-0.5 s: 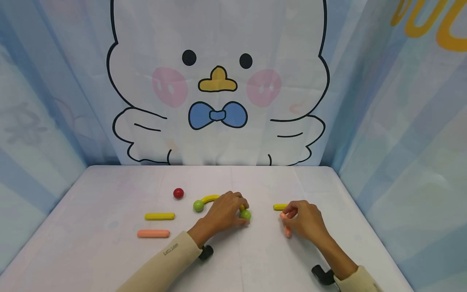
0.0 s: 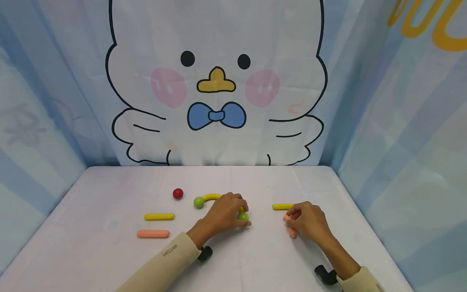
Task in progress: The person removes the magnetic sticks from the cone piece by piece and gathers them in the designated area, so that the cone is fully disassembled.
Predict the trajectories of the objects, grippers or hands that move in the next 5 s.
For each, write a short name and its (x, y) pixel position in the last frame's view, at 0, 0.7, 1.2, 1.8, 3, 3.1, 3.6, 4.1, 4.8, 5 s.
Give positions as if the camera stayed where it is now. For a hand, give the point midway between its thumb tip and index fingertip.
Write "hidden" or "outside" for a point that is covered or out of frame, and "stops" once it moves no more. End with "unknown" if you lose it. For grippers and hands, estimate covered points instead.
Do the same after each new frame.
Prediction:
green magnetic ball: (244, 217) (238, 219) (235, 218) (229, 217) (215, 215) (210, 214) (186, 202) (166, 192) (156, 188) (156, 189)
curved yellow magnetic stick: (212, 196) (222, 192) (223, 191) (231, 189) stops
green magnetic ball: (198, 202) (209, 195) (210, 195) (218, 189) stops
left hand: (250, 217) (247, 218) (241, 218) (237, 218) (222, 217) (217, 215) (192, 203) (171, 193) (163, 187) (162, 188)
right hand: (287, 218) (282, 212) (264, 209) (247, 200) (240, 199) stops

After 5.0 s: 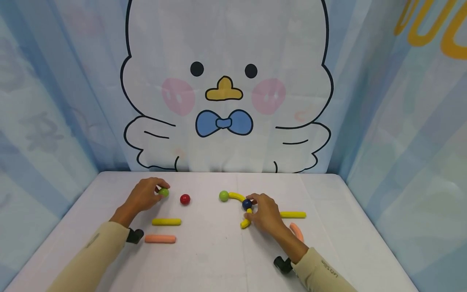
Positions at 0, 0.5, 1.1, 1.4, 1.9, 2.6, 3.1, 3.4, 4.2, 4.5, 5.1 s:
curved yellow magnetic stick: (248, 220) (249, 220) (248, 220) (248, 220) (248, 221) (249, 222) (255, 223) (264, 223) (284, 233) (286, 235) (286, 242)
dark blue magnetic ball: (247, 204) (247, 204) (246, 205) (245, 205) (245, 205) (244, 206) (240, 207) (238, 207) (235, 207) (234, 207) (230, 207)
green magnetic ball: (224, 196) (224, 196) (223, 197) (221, 198) hidden hidden (221, 191) (222, 190) (229, 188) (229, 188) (234, 189)
left hand: (170, 192) (170, 193) (192, 191) (220, 201) (244, 203) (245, 205) (246, 208) (246, 208) (245, 207) (244, 206) (238, 208)
right hand: (247, 206) (247, 206) (246, 205) (246, 206) (248, 208) (249, 213) (253, 214) (262, 214) (282, 224) (284, 227) (279, 222)

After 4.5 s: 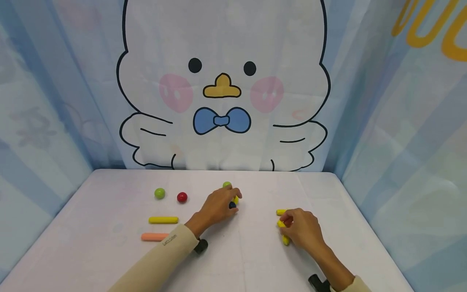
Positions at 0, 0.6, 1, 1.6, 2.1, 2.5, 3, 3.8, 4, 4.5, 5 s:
dark blue magnetic ball: (232, 205) (227, 205) (226, 206) (224, 209) (224, 211) (217, 214) (197, 212) (160, 207) (157, 207) stops
curved yellow magnetic stick: (236, 200) (236, 198) (236, 201) (235, 204) (235, 206) stops
green magnetic ball: (227, 186) (231, 187) (232, 188) (233, 191) (233, 193) (233, 192) (232, 194) (230, 195) stops
left hand: (241, 204) (235, 206) (234, 208) (232, 210) (232, 212) (226, 215) (204, 213) (168, 207) (166, 208) (170, 203) (202, 199)
right hand: (281, 225) (276, 220) (254, 208) (238, 195) (235, 194) (235, 194) (234, 195) (232, 195) (232, 196) stops

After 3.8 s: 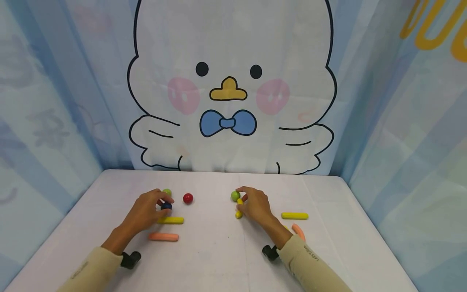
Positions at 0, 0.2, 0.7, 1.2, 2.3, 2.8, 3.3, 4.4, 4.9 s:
curved yellow magnetic stick: (239, 208) (239, 208) (239, 209) (238, 210) (239, 212) (240, 216) (249, 218) (294, 223) (309, 228)
left hand: (174, 207) (172, 208) (176, 204) (207, 200) (235, 200) stops
right hand: (238, 197) (237, 198) (237, 198) (237, 201) (238, 207) (239, 211) (247, 212) (291, 218) (307, 224)

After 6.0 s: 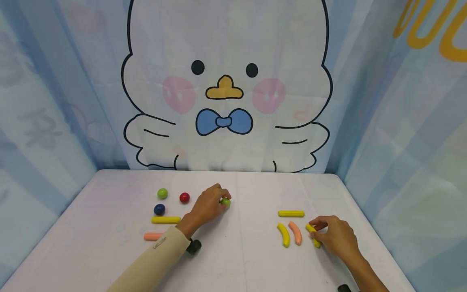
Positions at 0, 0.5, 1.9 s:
green magnetic ball: (225, 203) (222, 205) (181, 209)
left hand: (231, 202) (227, 205) (186, 208)

